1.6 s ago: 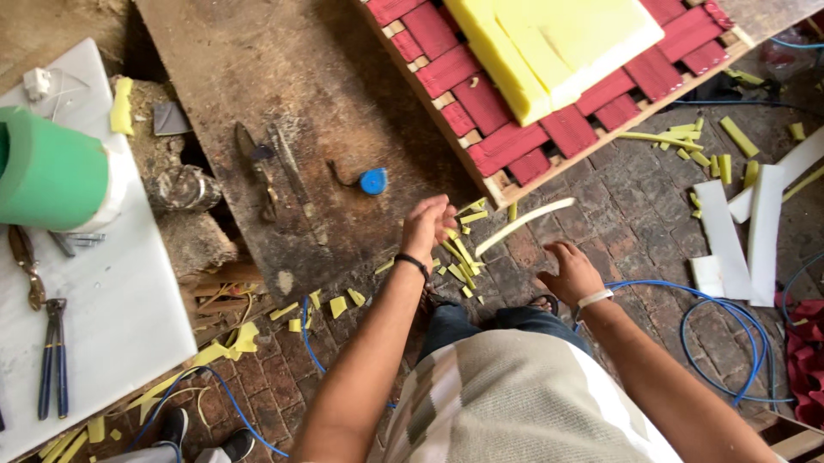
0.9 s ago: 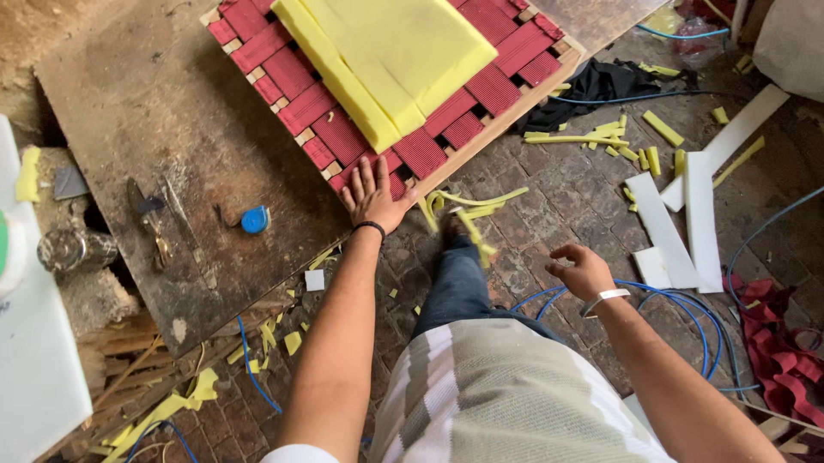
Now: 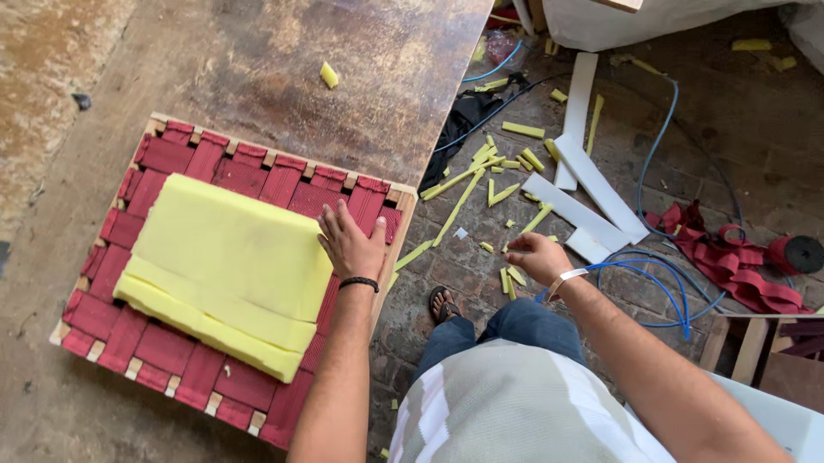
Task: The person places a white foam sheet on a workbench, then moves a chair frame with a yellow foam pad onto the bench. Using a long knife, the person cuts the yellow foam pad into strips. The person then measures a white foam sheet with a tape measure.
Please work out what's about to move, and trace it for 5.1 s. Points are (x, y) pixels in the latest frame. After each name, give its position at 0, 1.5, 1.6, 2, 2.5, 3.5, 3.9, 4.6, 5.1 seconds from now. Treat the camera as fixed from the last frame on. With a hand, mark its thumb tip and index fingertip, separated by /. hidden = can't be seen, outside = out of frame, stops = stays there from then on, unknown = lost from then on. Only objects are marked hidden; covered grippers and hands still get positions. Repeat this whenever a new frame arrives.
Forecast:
left hand: (382, 220)/(338, 201) (535, 56)/(513, 60) (547, 47)/(527, 53) (501, 47)/(493, 56) (391, 117)/(387, 123) (408, 225)/(366, 210) (402, 353)/(353, 324) (333, 449)/(304, 387) (287, 319)/(248, 338)
right hand: (508, 259)/(513, 249) (673, 21)/(666, 34) outside outside outside (366, 187)/(373, 203) (345, 321)/(359, 334) (282, 386)/(305, 391) (246, 316)/(218, 288)

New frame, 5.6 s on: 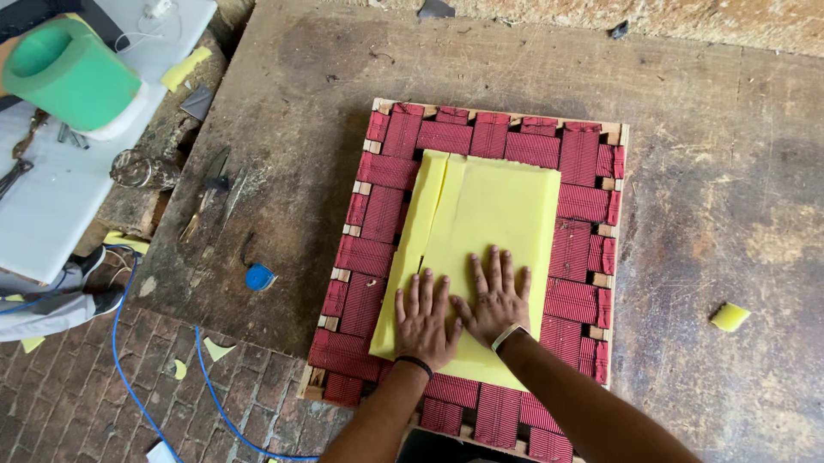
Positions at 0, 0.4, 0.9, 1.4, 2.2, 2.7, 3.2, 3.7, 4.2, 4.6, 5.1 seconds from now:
long knife: (229, 212) (229, 212) (229, 212) (229, 212) (229, 212) (222, 218) (298, 251) (358, 339) (348, 312) (362, 317) (410, 333)
left hand: (460, 314)/(443, 273) (453, 309)/(439, 267) (414, 388)/(397, 343) (395, 402)/(387, 362) (247, 303)/(240, 294) (215, 279)/(207, 266) (330, 343)/(334, 333) (363, 350)/(358, 340) (406, 370)/(374, 344) (404, 371)/(373, 344) (399, 371)/(369, 345)
right hand: (456, 295)/(477, 252) (451, 288)/(475, 245) (468, 332)/(490, 294) (460, 410)/(477, 377) (332, 322)/(331, 314) (309, 323)/(312, 313) (314, 330)/(325, 325) (417, 356)/(404, 340) (413, 330)/(393, 311) (438, 331)/(414, 319) (487, 349)/(464, 335)

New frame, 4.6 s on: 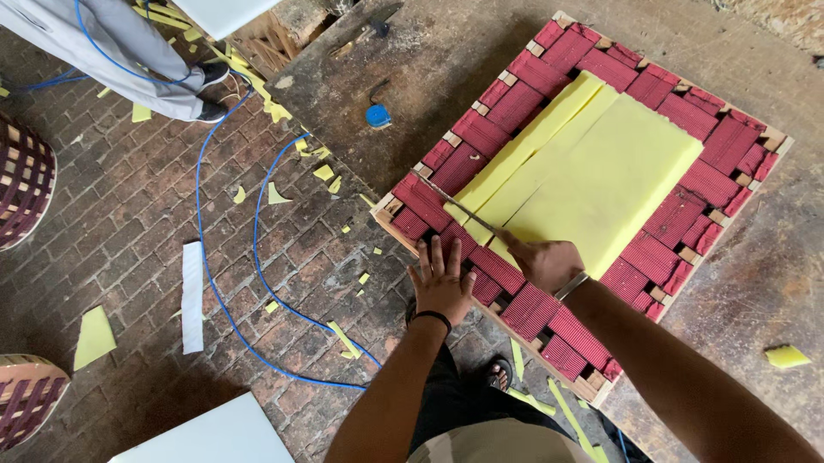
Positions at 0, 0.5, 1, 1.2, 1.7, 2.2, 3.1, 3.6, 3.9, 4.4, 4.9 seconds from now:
long knife: (463, 210) (501, 242) (578, 310) (576, 314) (579, 291) (513, 252) (504, 201) (460, 198) (493, 216) (512, 230) (521, 242)
long yellow foam strip: hidden (571, 314) (571, 314) (571, 314) (582, 273) (457, 164) (285, 154) hidden hidden hidden hidden
small yellow foam offcut: hidden (461, 229) (461, 229) (461, 229) (461, 229) (402, 155) (276, 97) hidden hidden hidden hidden
left hand: (474, 273)/(457, 239) (470, 271)/(453, 238) (465, 266)/(444, 234) (470, 245)/(435, 207) (485, 248)/(473, 222) (445, 184)/(436, 189) (344, 155)/(348, 158) (465, 215)/(456, 224) (462, 214)/(459, 222) (460, 215)/(456, 221) (461, 222)/(456, 225)
right hand: (519, 257)/(506, 235) (560, 291)/(547, 268) (661, 379)/(647, 361) (663, 394)/(643, 369) (616, 372)/(619, 354) (537, 317)/(542, 291) (528, 258)/(533, 251) (511, 232)/(516, 226) (542, 252)/(540, 232) (568, 272)/(554, 252) (590, 289)/(574, 270)

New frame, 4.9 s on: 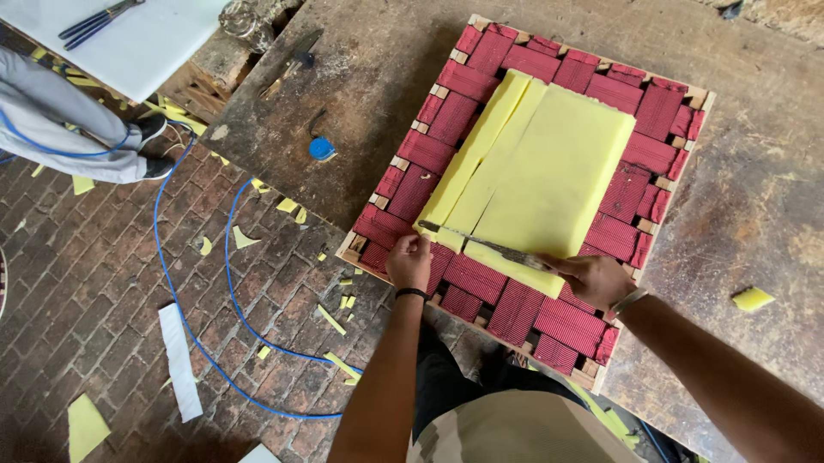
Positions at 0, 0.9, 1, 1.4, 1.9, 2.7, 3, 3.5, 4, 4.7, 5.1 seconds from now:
long knife: (487, 244) (530, 278) (542, 285) (524, 290) (484, 226) (428, 217) (434, 212) (370, 196) (310, 163) (295, 63) (295, 63)
thin yellow foam trimmings: (505, 265) (495, 267) (494, 267) (489, 276) (468, 264) (435, 276) (387, 286) (302, 256) (213, 215) (247, 182) (249, 164)
left hand: (426, 236)/(422, 240) (419, 236)/(416, 239) (419, 235)/(415, 239) (428, 231)/(409, 228) (449, 247)/(438, 243) (433, 274)/(439, 273) (382, 253)/(382, 269) (295, 235)/(303, 238) (226, 188)/(225, 199) (254, 163)/(257, 161) (263, 143)/(271, 145)
right hand: (560, 276)/(541, 261) (593, 312)/(571, 291) (600, 315)/(577, 296) (611, 322)/(587, 310) (504, 293)/(524, 279) (432, 286)/(433, 288) (439, 286)/(435, 283) (376, 255)/(379, 257) (298, 210)/(299, 211) (276, 127)/(290, 129) (305, 164)/(320, 140)

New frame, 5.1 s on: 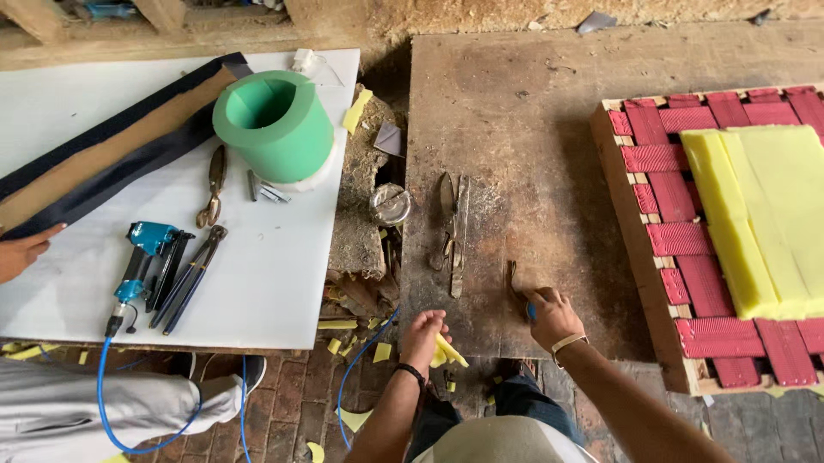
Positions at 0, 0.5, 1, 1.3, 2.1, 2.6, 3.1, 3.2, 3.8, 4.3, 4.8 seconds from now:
blue and cream tape measure: (530, 310) (487, 341) (491, 345) (490, 340) (449, 336) (463, 315) (477, 261) (476, 244) (489, 238) (475, 222) (475, 222)
thin yellow foam trimmings: (447, 351) (463, 400) hidden hidden hidden hidden hidden hidden hidden hidden hidden
left hand: (440, 320)/(443, 317) (453, 313)/(454, 312) (457, 295)/(460, 291) (451, 294)/(455, 284) (435, 292)/(441, 283) (461, 278)/(468, 274) (481, 247)/(484, 228) (482, 247)/(478, 220) (475, 227)/(471, 205) (453, 291)/(457, 286) (538, 346)/(543, 339)
right hand: (529, 321)/(525, 289) (492, 324)/(479, 318) (478, 330)/(474, 323) (477, 309)/(469, 323) (452, 312)/(457, 303) (485, 324)/(489, 309) (552, 330)/(559, 318) (586, 327)/(598, 317) (644, 338)/(671, 325) (657, 339)/(692, 321) (634, 382)/(663, 344)

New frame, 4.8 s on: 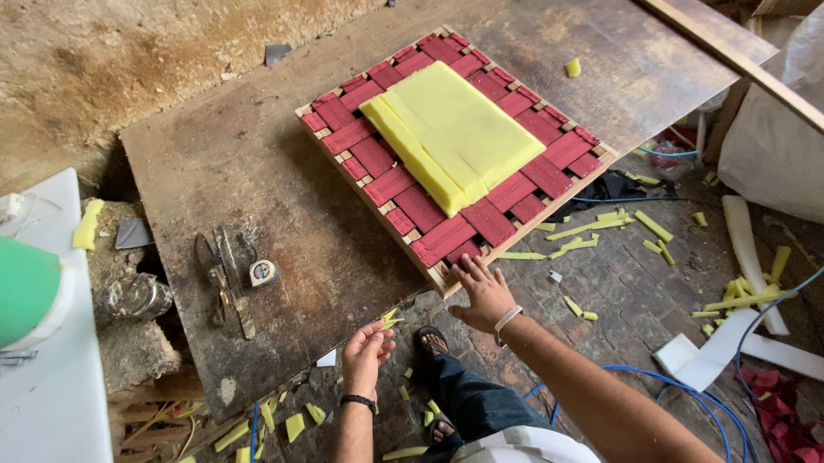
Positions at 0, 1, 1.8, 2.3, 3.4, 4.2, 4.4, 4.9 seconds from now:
wooden chair frame with red webbing and yellow foam pad: (451, 141) (468, 118) (633, 108) outside outside outside outside outside
left hand: (378, 333)/(382, 324) (439, 278)/(403, 291) (486, 247)/(473, 241) (592, 273)/(572, 268) (675, 459)/(655, 451) outside outside outside
right hand: (453, 309)/(456, 265) (522, 228)/(522, 207) (601, 267)/(631, 240) (625, 397)/(670, 404) outside outside outside outside

